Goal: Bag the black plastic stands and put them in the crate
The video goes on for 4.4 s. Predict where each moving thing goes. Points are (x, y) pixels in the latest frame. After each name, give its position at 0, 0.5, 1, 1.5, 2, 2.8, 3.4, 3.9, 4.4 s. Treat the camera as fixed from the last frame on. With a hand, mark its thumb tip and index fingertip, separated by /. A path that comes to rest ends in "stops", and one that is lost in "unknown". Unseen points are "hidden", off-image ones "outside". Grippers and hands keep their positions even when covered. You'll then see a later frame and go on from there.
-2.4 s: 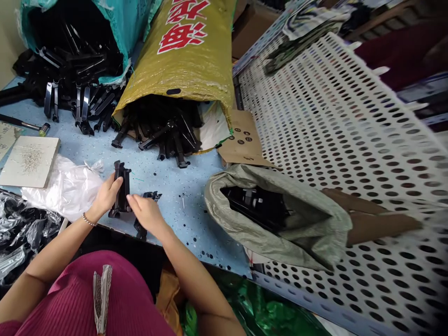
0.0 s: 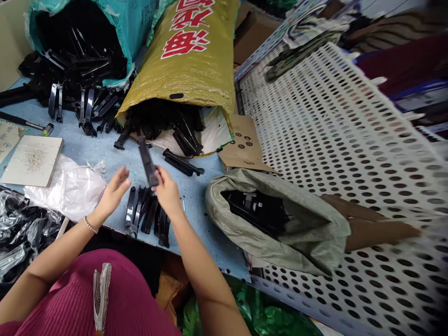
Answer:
black plastic stand: (148, 212) (148, 212) (148, 212) (148, 212) (148, 212) (160, 214) stops
black plastic stand: (163, 225) (163, 225) (163, 225) (163, 225) (163, 225) (172, 210) (173, 221) stops
black plastic stand: (148, 164) (125, 202) (115, 189) (127, 208) (128, 206) (129, 202) stops
black plastic stand: (183, 163) (183, 163) (183, 163) (173, 162) (134, 210) (110, 195) (119, 203) (79, 188) (96, 193)
left hand: (128, 180)/(128, 170) (138, 196)/(133, 178) (119, 181)/(122, 177) (127, 199)/(128, 180) (140, 214)/(131, 178) (113, 191)/(111, 179) (86, 192)/(83, 193) (74, 197)/(63, 201) (61, 200)/(73, 193)
right hand: (155, 172)/(150, 169) (140, 186)/(139, 187) (119, 210)/(122, 215) (172, 164)/(171, 162) (146, 188)/(147, 187) (162, 213)/(157, 201) (123, 218)/(120, 210) (94, 195)/(87, 197) (108, 209)/(102, 206)

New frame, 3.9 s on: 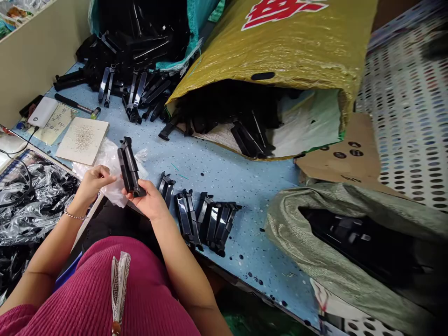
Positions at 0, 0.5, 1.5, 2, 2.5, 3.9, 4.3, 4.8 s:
black plastic stand: (165, 190) (165, 190) (165, 190) (165, 190) (165, 190) (152, 182) (143, 177) (138, 196)
black plastic stand: (130, 168) (150, 175) (99, 229) hidden hidden hidden hidden hidden
clear plastic bag: (112, 182) (116, 176) (105, 225) hidden hidden hidden hidden hidden
left hand: (116, 178)/(105, 180) (103, 179)/(114, 174) (100, 230)/(108, 218) outside (28, 212)/(28, 213) (122, 182)/(119, 187) (124, 186)/(118, 186) (111, 181)/(121, 176)
right hand: (137, 180)/(129, 180) (152, 195)/(144, 192) (119, 226)/(115, 213) (116, 222)/(116, 216) (113, 226)/(114, 220) (150, 189)/(147, 191) (140, 187)/(135, 187) (141, 203)/(132, 206)

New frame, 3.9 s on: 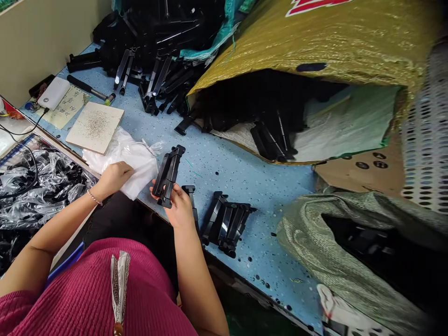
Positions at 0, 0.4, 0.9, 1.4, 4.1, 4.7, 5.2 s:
black plastic stand: (191, 207) (191, 207) (191, 207) (191, 207) (191, 207) (181, 201) (183, 195)
black plastic stand: (167, 175) (160, 170) (153, 189) (147, 194) hidden hidden hidden
left hand: (133, 174)/(131, 178) (136, 178)/(130, 177) (123, 171)/(134, 167) (122, 174)/(138, 162) (46, 195)/(48, 191) (136, 174)/(131, 177) (137, 178)/(128, 176)
right hand: (168, 183)/(162, 185) (158, 180)/(150, 179) (158, 196)/(146, 199) (148, 202)/(138, 203) (181, 212)/(184, 205) (186, 209)/(183, 201) (178, 206)/(178, 201)

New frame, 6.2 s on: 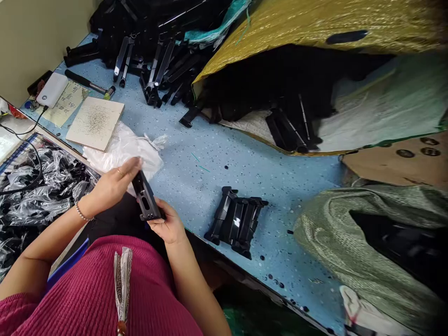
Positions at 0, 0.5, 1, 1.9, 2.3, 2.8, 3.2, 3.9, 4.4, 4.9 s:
black plastic stand: (144, 194) (143, 189) (160, 178) outside hidden hidden hidden hidden hidden hidden
clear plastic bag: (139, 170) (138, 172) (159, 169) outside hidden hidden hidden hidden hidden hidden
left hand: (125, 180)/(145, 164) (131, 198)/(152, 184) (155, 211)/(174, 192) (19, 232)/(13, 232) unknown
right hand: (150, 198)/(148, 197) (149, 197)/(146, 194) (166, 186)/(167, 193) (117, 219)/(113, 218) (115, 215)/(115, 215) (107, 220)/(109, 219) (101, 221)/(106, 220) (102, 222)/(106, 221) stops

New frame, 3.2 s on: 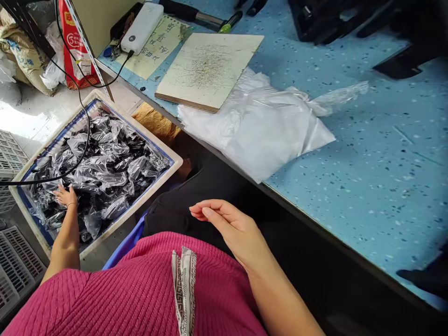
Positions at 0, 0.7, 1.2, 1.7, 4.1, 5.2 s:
left hand: (70, 188)/(58, 188) (70, 194)/(66, 193) (67, 209)/(66, 208) (80, 207)/(80, 209) unknown
right hand: (201, 207)/(194, 206) (202, 208)/(196, 208) (201, 211)/(196, 210) (200, 213)/(195, 212) outside (395, 153)/(331, 160)

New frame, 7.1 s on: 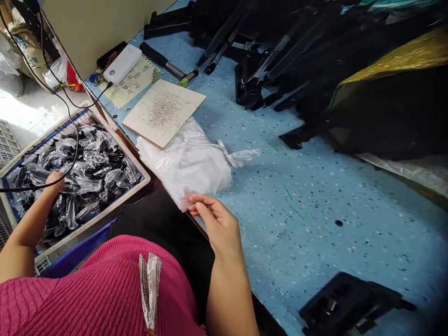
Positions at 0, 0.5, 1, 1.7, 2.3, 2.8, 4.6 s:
black plastic stand: (350, 306) (350, 306) (350, 306) (350, 306) (291, 228) (250, 199) hidden
clear plastic bag: (193, 182) (192, 181) (194, 180) (199, 182) (201, 187) (200, 178) hidden
left hand: (66, 182)/(65, 182) (61, 179)/(60, 182) (90, 177)/(87, 175) (193, 180)/(187, 180) (202, 187)/(188, 180) (178, 170)/(195, 167) (62, 213)/(62, 213)
right hand: (195, 201)/(191, 198) (195, 198)/(192, 196) (198, 192)/(221, 187) unknown

